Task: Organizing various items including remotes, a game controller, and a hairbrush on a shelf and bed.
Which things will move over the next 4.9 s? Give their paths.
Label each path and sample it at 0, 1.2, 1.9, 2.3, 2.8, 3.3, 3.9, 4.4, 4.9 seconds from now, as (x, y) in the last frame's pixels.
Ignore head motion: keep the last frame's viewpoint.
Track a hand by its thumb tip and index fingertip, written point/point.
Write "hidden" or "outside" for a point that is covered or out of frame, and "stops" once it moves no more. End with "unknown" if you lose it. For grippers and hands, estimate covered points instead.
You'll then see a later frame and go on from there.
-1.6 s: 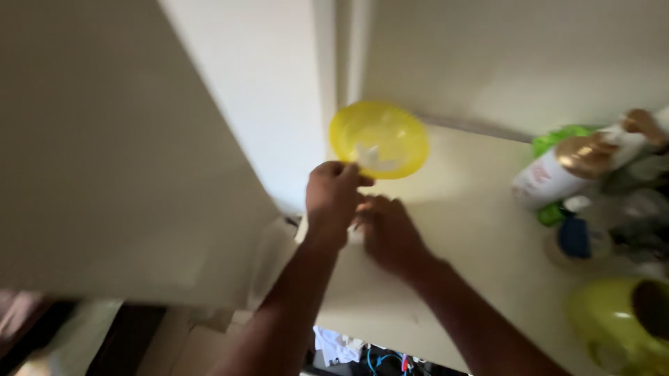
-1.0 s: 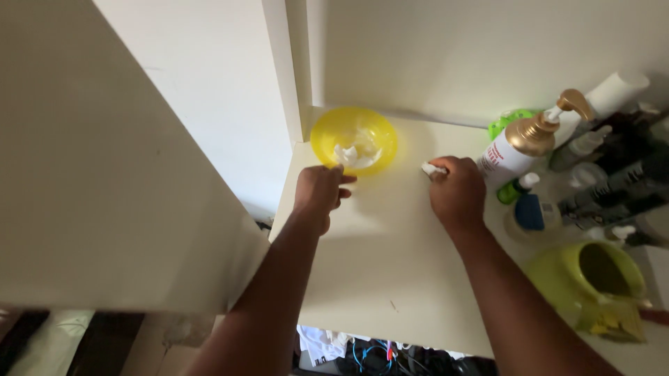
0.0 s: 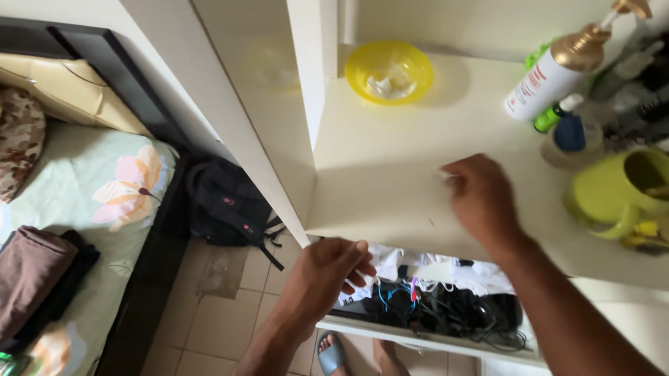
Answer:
crumpled dirty tissue: (446, 175) (448, 136) (374, 146) (334, 164) (355, 179) (379, 196) (372, 199) (368, 200) (353, 225)
left hand: (363, 243)/(372, 268) (348, 255)/(348, 244) (312, 228)/(347, 241) (311, 225)/(346, 242) (308, 244)/(344, 239) (311, 245)/(340, 242) stops
right hand: (458, 181)/(443, 170) (455, 141)/(447, 129) (384, 147)/(371, 142) (348, 167)/(332, 162) (331, 220)/(316, 224) (389, 203)/(374, 192) (370, 198)/(371, 192) (367, 198)/(363, 199) (367, 215)/(351, 216)

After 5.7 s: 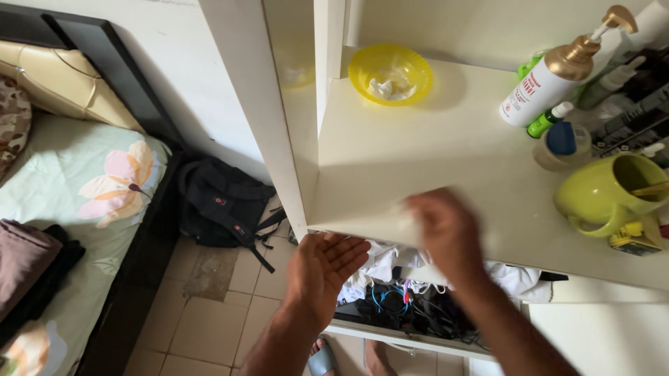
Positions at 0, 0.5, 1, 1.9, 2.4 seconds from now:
crumpled dirty tissue: (409, 217) (406, 226) (471, 206) (391, 167) hidden
left hand: (321, 238)/(347, 237) (322, 240)/(348, 238) (331, 242)/(357, 242) (321, 238)/(347, 239) (295, 239)/(324, 233)
right hand: (422, 209)/(408, 205) (421, 228)/(410, 221) (488, 201)/(479, 192) (392, 166)/(387, 162) (326, 192)/(332, 200)

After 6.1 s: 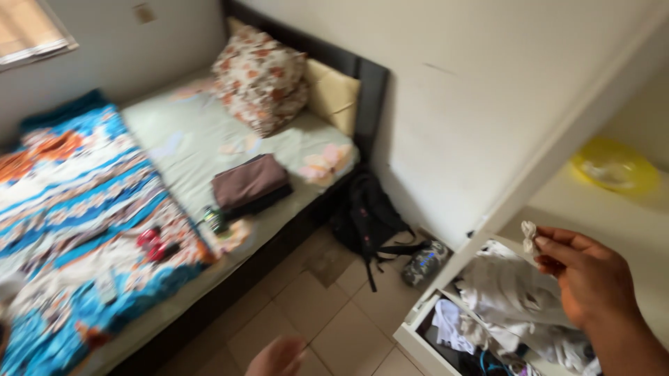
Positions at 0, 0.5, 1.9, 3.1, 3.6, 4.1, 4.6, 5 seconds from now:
green bottle with black cap: (214, 219) (214, 219) (214, 219) (205, 210) (173, 181) (248, 296) outside (463, 335)
left hand: (318, 342)/(316, 332) (442, 246)/(444, 238) outside/(2, 352) (47, 256)/(60, 254) (49, 233)/(67, 228) (135, 284)/(159, 280) (322, 319)/(335, 316) (414, 327)/(416, 325)
right hand: (537, 245)/(539, 231) (548, 236)/(547, 227) (141, 294)/(139, 280) (209, 224)/(221, 205) (181, 199)/(192, 185) (257, 314)/(289, 280) outside/(444, 371) (468, 370)/(468, 339)

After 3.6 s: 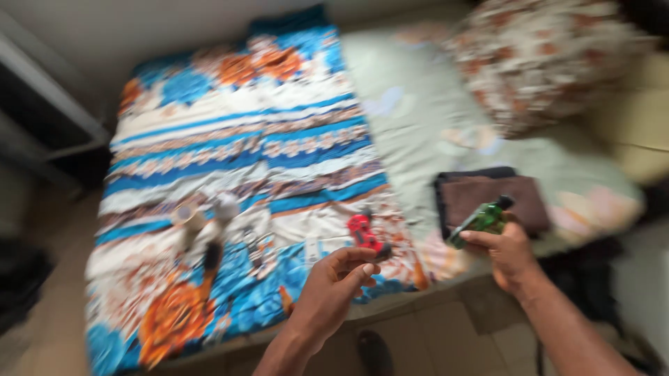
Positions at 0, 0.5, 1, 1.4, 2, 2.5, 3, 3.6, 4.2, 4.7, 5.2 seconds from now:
green bottle with black cap: (481, 221) outside outside outside outside outside outside hidden hidden hidden hidden
left hand: (371, 268)/(377, 259) outside outside outside outside outside outside outside outside outside outside
right hand: (464, 236)/(481, 222) outside outside outside outside outside outside outside outside outside outside

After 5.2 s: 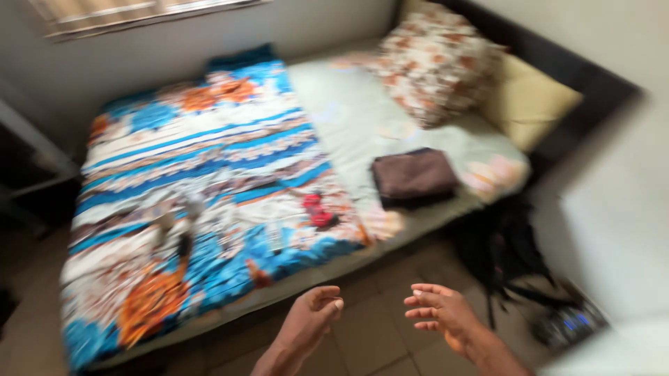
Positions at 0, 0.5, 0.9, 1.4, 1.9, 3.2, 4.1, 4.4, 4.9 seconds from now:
red game controller: (319, 211) (319, 211) (319, 211) (317, 200) (299, 190) (320, 225) outside outside outside
wooden hairbrush: (184, 254) (184, 254) (184, 254) (184, 254) (185, 249) (216, 228) outside outside outside
left hand: (341, 303)/(342, 292) (206, 300)/(212, 294) (191, 257)/(195, 256) (212, 223)/(218, 225) (194, 261)/(189, 262) (203, 248)/(209, 243) outside outside outside
right hand: (416, 294)/(413, 289) (287, 258)/(288, 258) (301, 211)/(307, 206) (307, 214)/(328, 200) (292, 199)/(307, 193) (306, 224)/(329, 222) outside outside outside

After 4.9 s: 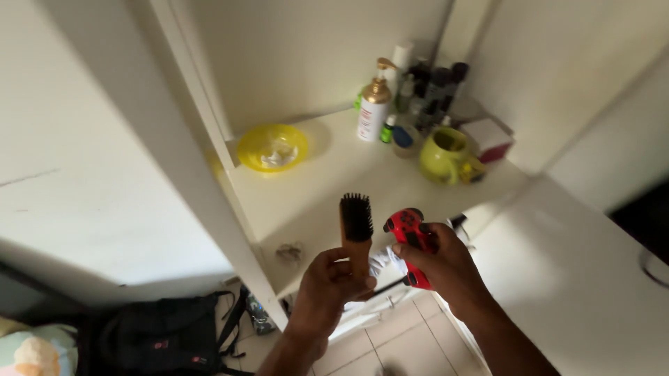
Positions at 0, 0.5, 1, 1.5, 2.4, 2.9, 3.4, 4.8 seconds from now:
red game controller: (414, 244) (378, 164) (369, 150) (369, 154) (371, 153) (390, 161) hidden hidden
wooden hairbrush: (356, 234) (347, 162) (347, 149) (349, 147) (346, 155) (349, 153) hidden hidden
left hand: (373, 283)/(359, 254) (370, 192)/(354, 189) (363, 178)/(353, 178) (358, 156)/(344, 175) (358, 184)/(337, 181) (365, 234)/(345, 216) outside unknown
right hand: (396, 244)/(409, 236) (367, 172)/(380, 164) (354, 164)/(370, 143) (355, 171)/(372, 143) (361, 170)/(375, 137) (337, 195)/(335, 176) outside outside

